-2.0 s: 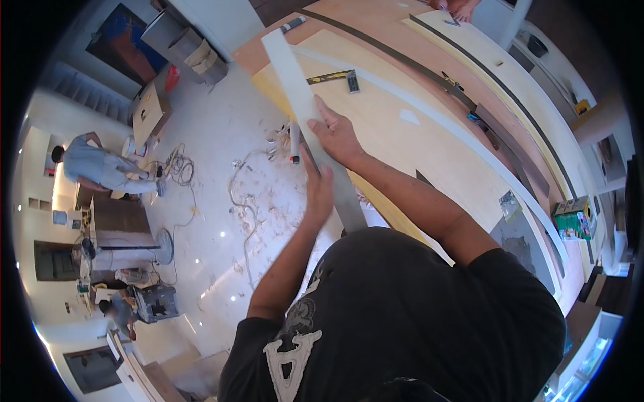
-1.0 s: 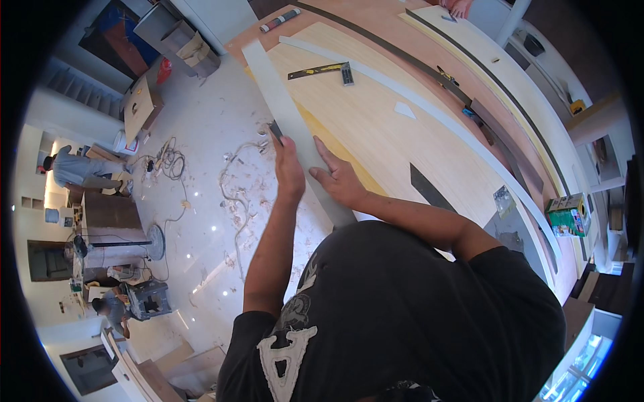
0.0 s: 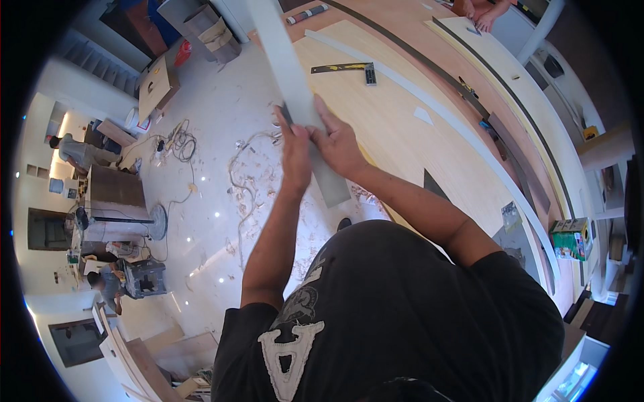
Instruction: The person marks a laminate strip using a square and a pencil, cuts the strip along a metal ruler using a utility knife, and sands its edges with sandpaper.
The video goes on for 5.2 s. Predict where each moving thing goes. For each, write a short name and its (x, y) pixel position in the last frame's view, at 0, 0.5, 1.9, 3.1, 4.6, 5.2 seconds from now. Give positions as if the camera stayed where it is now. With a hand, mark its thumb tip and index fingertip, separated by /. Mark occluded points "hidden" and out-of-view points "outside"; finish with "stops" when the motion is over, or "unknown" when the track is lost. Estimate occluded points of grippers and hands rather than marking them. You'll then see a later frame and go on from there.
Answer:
light grey laminate strip: (300, 100) (309, 92) (331, 160) (330, 133) (456, 99) (484, 224)
dark sandpaper piece: (287, 116) (307, 150) (307, 175) (314, 165) (293, 195) (394, 130)
left hand: (298, 122)/(289, 110) (323, 158)/(298, 134) (304, 181)/(306, 160) (325, 173)/(322, 153) (293, 196)/(298, 195) (398, 131)/(397, 128)
right hand: (311, 123)/(320, 90) (313, 107)/(323, 79) (349, 147)/(353, 148) (322, 120)/(332, 99) (488, 50)/(482, 43) (486, 219)/(492, 211)

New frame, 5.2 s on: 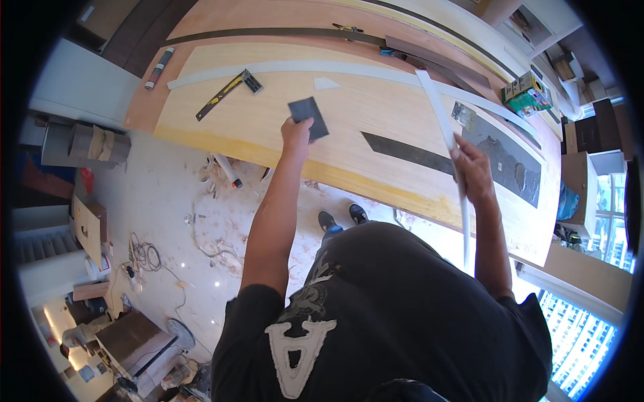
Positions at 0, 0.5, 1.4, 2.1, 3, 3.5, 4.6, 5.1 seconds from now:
light grey laminate strip: (453, 151) (434, 187) (399, 200) (367, 150) (376, 194) (388, 201) (402, 209) (442, 210)
black and yellow try square: (229, 88) (229, 88) (235, 84) (323, 127) (412, 178) (430, 192) (422, 193) (457, 183)
left hand: (312, 116)/(309, 114) (255, 107)/(248, 104) (237, 92)/(229, 91) (359, 185)/(342, 170) (378, 215)/(374, 205) (381, 229)/(378, 219) (386, 226)/(382, 212) (347, 338)/(346, 302)
right hand: (453, 147)/(452, 133) (439, 187)/(435, 191) (399, 193)/(400, 195) (375, 133)/(366, 144) (453, 173)/(445, 168) (466, 182)/(449, 176) (451, 179)/(437, 171) (486, 177)/(476, 171)

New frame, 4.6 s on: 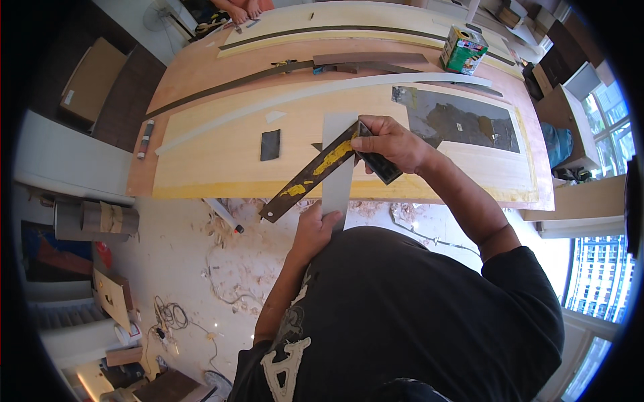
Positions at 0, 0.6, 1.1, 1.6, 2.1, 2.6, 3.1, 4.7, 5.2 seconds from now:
light grey laminate strip: (336, 186) (370, 172) (380, 178) (432, 213) (464, 221) (495, 229) (498, 268) (424, 241) (420, 241)
black and yellow try square: (330, 160) (370, 142) (382, 155) (457, 188) (393, 185) (463, 231) (458, 241) (439, 231) (435, 228)
left hand: (338, 210)/(334, 200) (230, 258)/(225, 227) unknown
right hand: (352, 138)/(343, 138) (398, 125)/(390, 125) (410, 142)/(403, 141) (482, 189)/(476, 182) (481, 215)/(478, 205) (489, 241)/(486, 237) (488, 265)/(488, 258) (450, 237)/(448, 225) (448, 235)/(446, 227)

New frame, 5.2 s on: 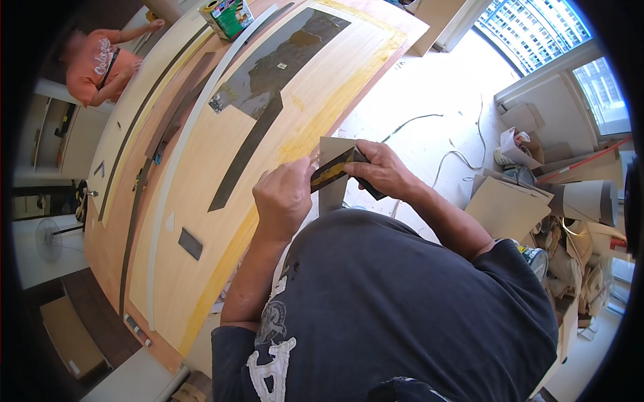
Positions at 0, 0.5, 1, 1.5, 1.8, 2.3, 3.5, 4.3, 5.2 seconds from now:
light grey laminate strip: (331, 195) (333, 193) (336, 193) (336, 194) (331, 192) (333, 194) (323, 185) (324, 163) (394, 111)
black and yellow try square: (331, 172) (332, 169) (339, 164) (337, 164) (331, 167) (335, 164) (323, 162) (320, 149) (185, 177)
yellow pencil: (314, 160) (322, 165) (334, 157) (333, 157) (318, 166) (328, 163) hidden (280, 154) hidden
left hand: (306, 166)/(304, 151) (313, 181)/(316, 164) (322, 175)/(329, 155) (326, 172)/(329, 157) (311, 183)/(316, 162) (321, 179)/(324, 161) (297, 185)/(297, 167) (290, 171)/(285, 152) (193, 198)/(185, 194)
right hand: (346, 164)/(339, 159) (343, 163)/(336, 159) (341, 166)/(332, 160) (337, 168)/(329, 162) (343, 163)/(334, 158) (338, 170)/(333, 168) (335, 153)/(331, 152) (344, 125)/(334, 127) (429, 53)/(416, 54)

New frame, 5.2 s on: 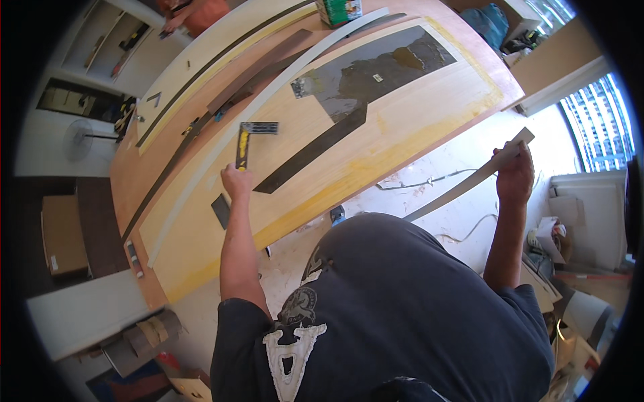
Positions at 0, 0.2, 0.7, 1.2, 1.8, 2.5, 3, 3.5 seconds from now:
light grey laminate strip: (471, 182) (471, 189) (465, 200) (464, 204) (462, 192) (469, 226) (453, 209) (388, 181)
yellow pencil: hidden hidden hidden (298, 149) (266, 132) hidden hidden hidden
short dark angled laminate offcut: (313, 149) (313, 149) (323, 144) (315, 155) (304, 163) stops
wide dark brown laminate strip: (257, 68) (257, 68) (257, 68) (257, 68) (257, 68) (261, 64) (262, 71) (293, 134)
left hand: (245, 168)/(237, 160) (269, 153)/(261, 142) (319, 157)/(312, 142) (305, 166)/(299, 156) (270, 130)/(270, 126) (225, 100)/(223, 100) (235, 101)/(234, 104) (281, 187)/(283, 191)
right hand: (526, 144)/(514, 138) (523, 155)/(511, 150) (518, 173)/(507, 167) (515, 178)/(504, 173) (504, 160)/(494, 158) (503, 195)/(498, 198) (483, 170)/(476, 175) (368, 135)/(359, 143)

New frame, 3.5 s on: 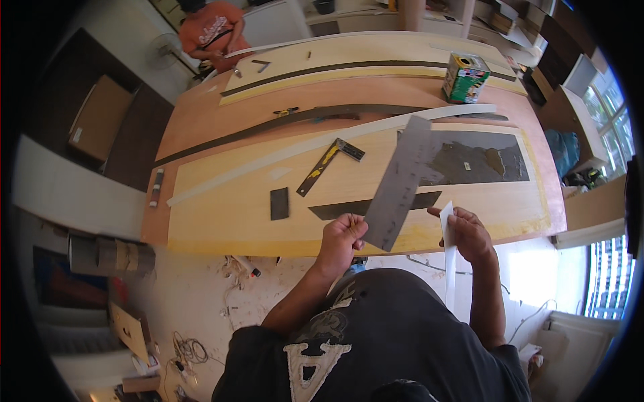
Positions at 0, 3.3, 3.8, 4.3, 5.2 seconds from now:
light grey laminate strip: (450, 256) (152, 243) (140, 249) (159, 237) (192, 239)
wide dark brown laminate strip: (399, 181) (139, 213) (128, 227) (150, 209) (185, 203)
long white laminate strip: (298, 149) (298, 149) (298, 149) (298, 149) (176, 182)
right hand: (454, 213)/(442, 215) (137, 220)/(143, 223) (127, 231)/(132, 233) (151, 214)/(156, 217) (193, 211)/(197, 218)

